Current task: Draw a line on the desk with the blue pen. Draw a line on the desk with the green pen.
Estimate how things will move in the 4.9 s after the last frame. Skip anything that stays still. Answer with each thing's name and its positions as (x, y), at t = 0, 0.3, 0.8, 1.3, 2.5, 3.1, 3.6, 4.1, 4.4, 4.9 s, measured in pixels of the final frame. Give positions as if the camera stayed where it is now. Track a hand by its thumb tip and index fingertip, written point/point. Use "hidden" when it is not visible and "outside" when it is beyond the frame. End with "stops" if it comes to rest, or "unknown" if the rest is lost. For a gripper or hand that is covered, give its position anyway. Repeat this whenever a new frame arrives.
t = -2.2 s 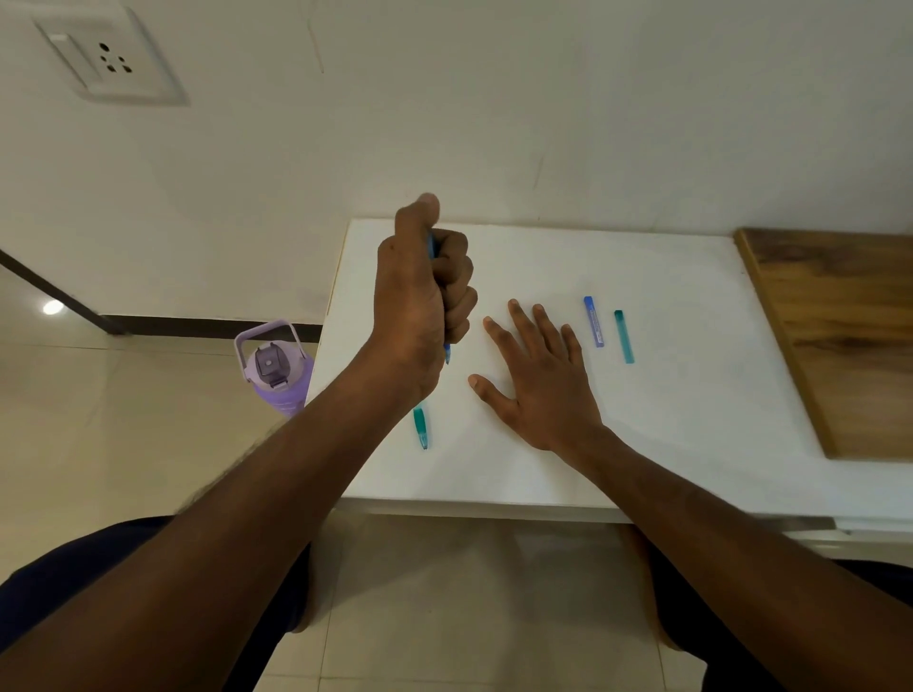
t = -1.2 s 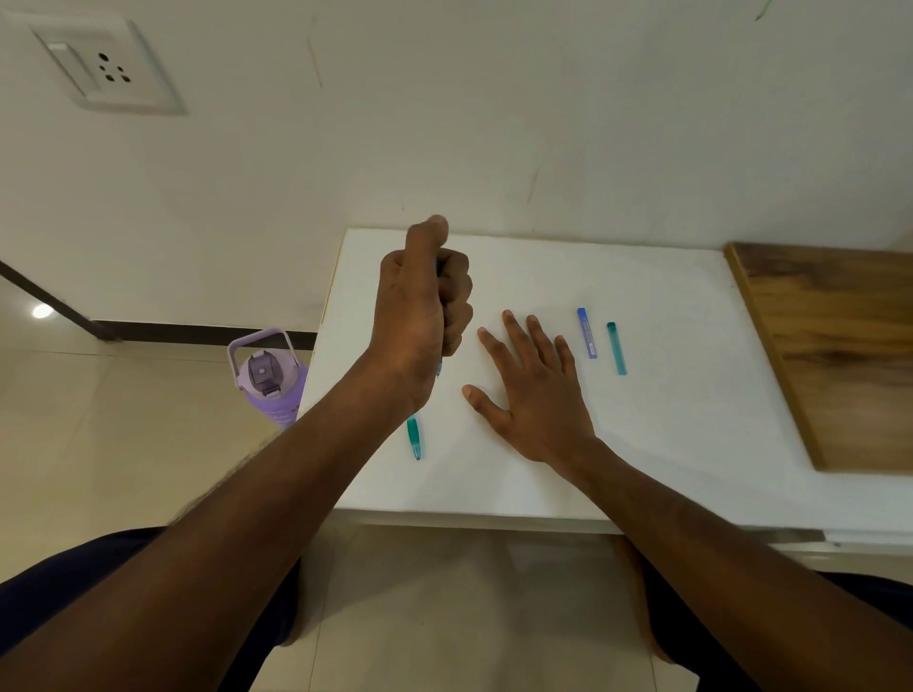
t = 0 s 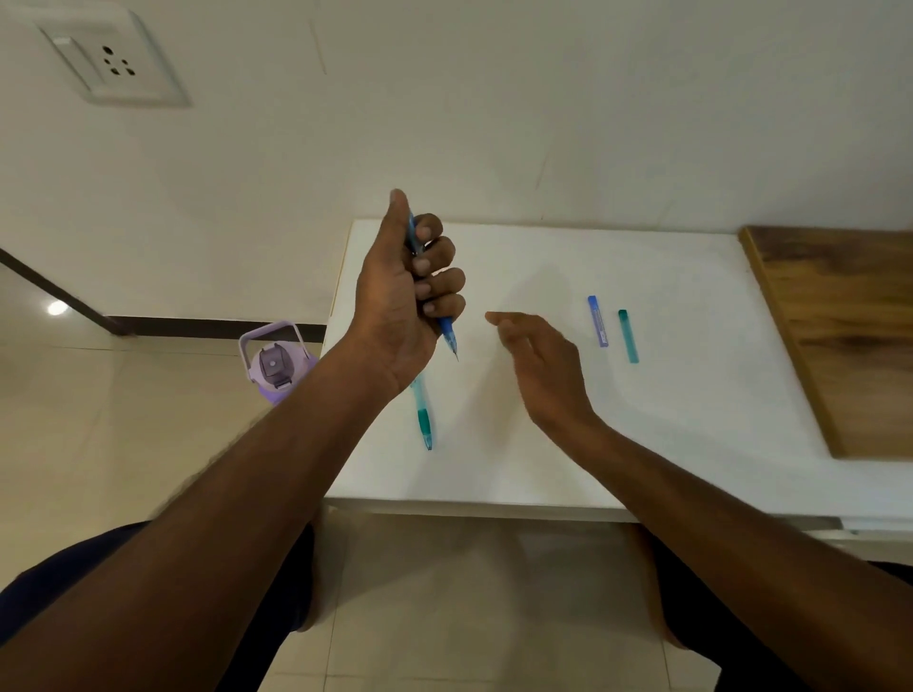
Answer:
blue pen: (432, 284) (407, 280) (418, 289) (433, 310) (462, 377) (471, 361) (515, 344) stops
green pen: (421, 399) (421, 399) (421, 399) (421, 399) (421, 399) (421, 399) (417, 400) (479, 362) (508, 337) (592, 318)
left hand: (398, 196)/(423, 251) (368, 200)/(395, 256) (389, 212)/(407, 267) (414, 222)/(441, 270) (452, 345)/(447, 347) (433, 319)/(422, 330) (437, 379)/(382, 375) (485, 356)/(465, 365) (513, 339)/(496, 343) (494, 398)/(481, 358)
right hand: (508, 319)/(490, 317) (513, 346)/(445, 368) (503, 340)/(441, 369) (484, 329)/(464, 346) (488, 352)/(501, 350) (464, 364)/(482, 369) (509, 346)/(530, 353) (525, 313)/(518, 328) (507, 303)/(494, 308) (632, 245)/(619, 311)

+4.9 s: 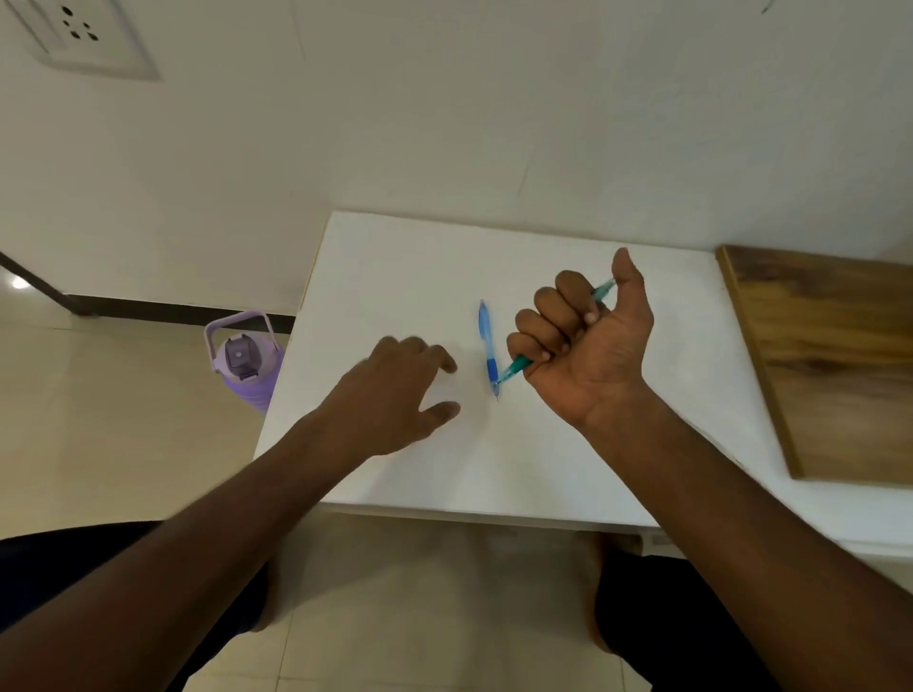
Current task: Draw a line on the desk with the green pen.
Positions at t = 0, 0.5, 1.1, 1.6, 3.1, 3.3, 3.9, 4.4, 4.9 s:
green pen: (559, 330) (530, 310) (522, 316) stops
left hand: (461, 404)/(451, 361) (480, 426)/(435, 343) stops
right hand: (606, 257)/(589, 324) (541, 219)/(552, 299) (552, 232)/(549, 307) (542, 237)/(542, 308) (537, 237)/(548, 306) (534, 239)/(542, 308) (531, 252)/(540, 309) (537, 255)/(540, 310) (547, 247)/(545, 303)

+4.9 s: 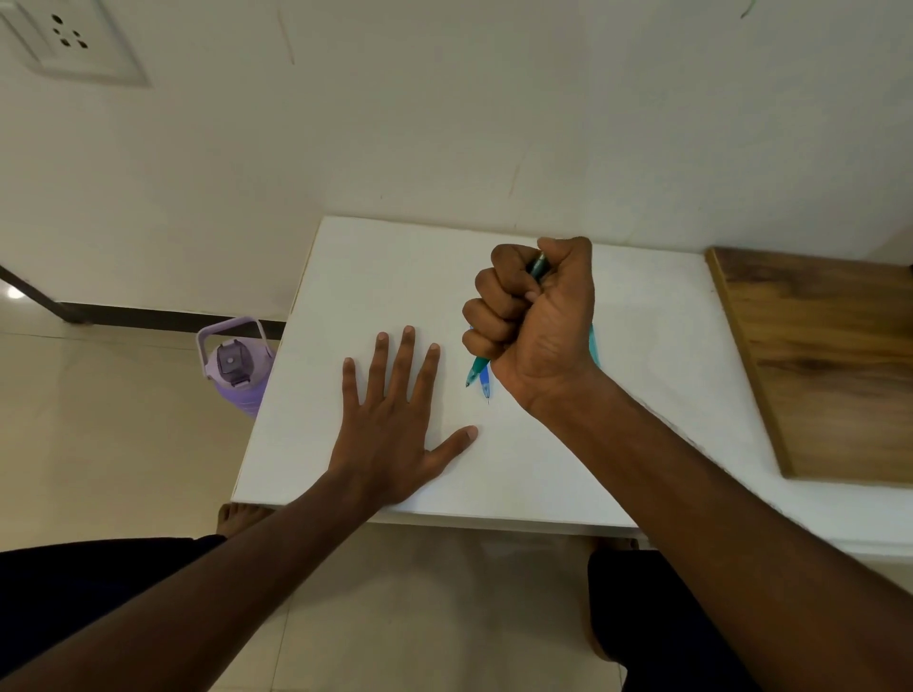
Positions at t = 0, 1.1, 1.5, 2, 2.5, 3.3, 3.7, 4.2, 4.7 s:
right hand: (533, 247)/(532, 303) (536, 241)/(534, 297) (540, 235)/(536, 297) (531, 236)/(534, 298) (526, 236)/(537, 299) (532, 241)/(539, 295) (545, 233)/(542, 292) (536, 242)/(536, 294) (530, 242)/(486, 250)

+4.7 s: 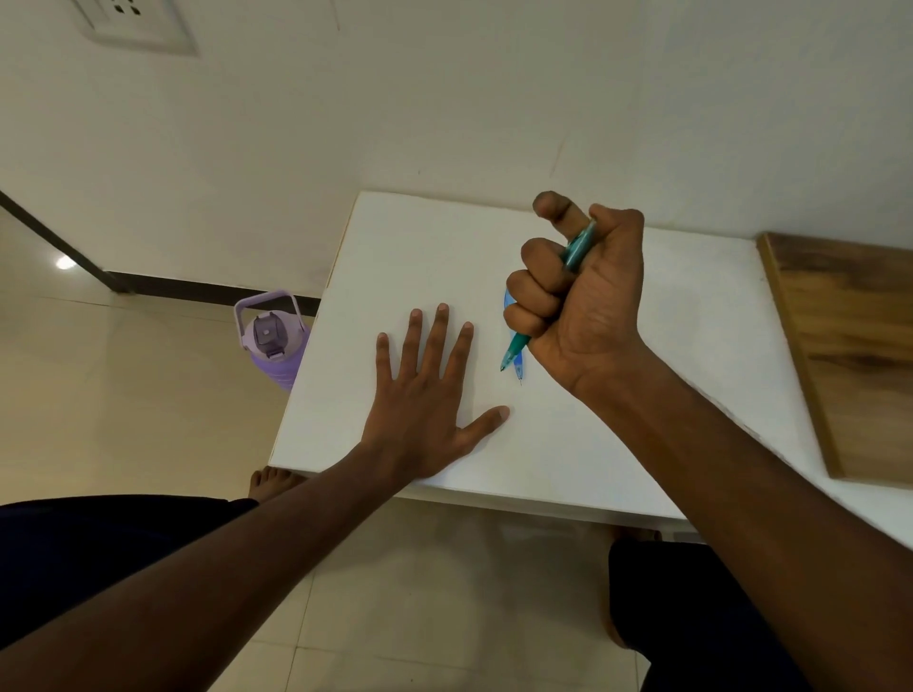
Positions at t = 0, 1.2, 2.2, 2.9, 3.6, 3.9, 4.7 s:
green pen: (549, 295) (557, 290) (561, 286) (565, 282) (562, 286) stops
right hand: (578, 217)/(533, 223) (583, 209)/(546, 222) (584, 207)/(553, 216) (589, 205)/(565, 219) (587, 203)/(570, 232) (596, 199)/(571, 232) (597, 209)/(564, 228)

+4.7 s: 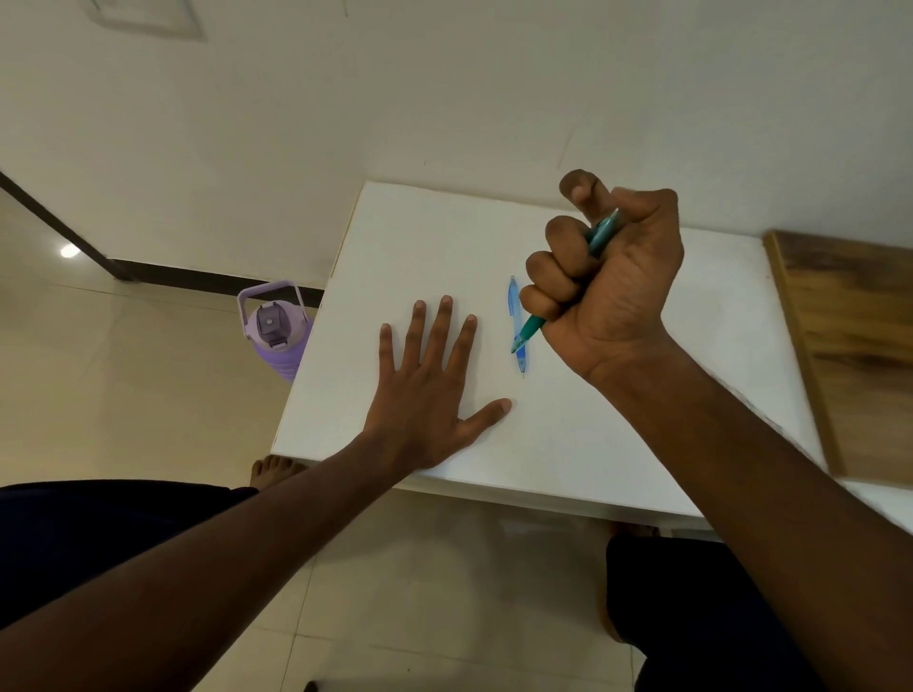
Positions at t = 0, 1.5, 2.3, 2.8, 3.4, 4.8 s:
left hand: (507, 399)/(469, 315) (505, 398)/(468, 315) (504, 399)/(468, 316) (505, 399)/(468, 315) (493, 403)/(466, 319) (516, 320)/(531, 338)
right hand: (604, 201)/(570, 219) (586, 207)/(570, 227) (587, 206)/(570, 223) (591, 208)/(574, 224) (607, 201)/(590, 211) (556, 218)/(553, 228)

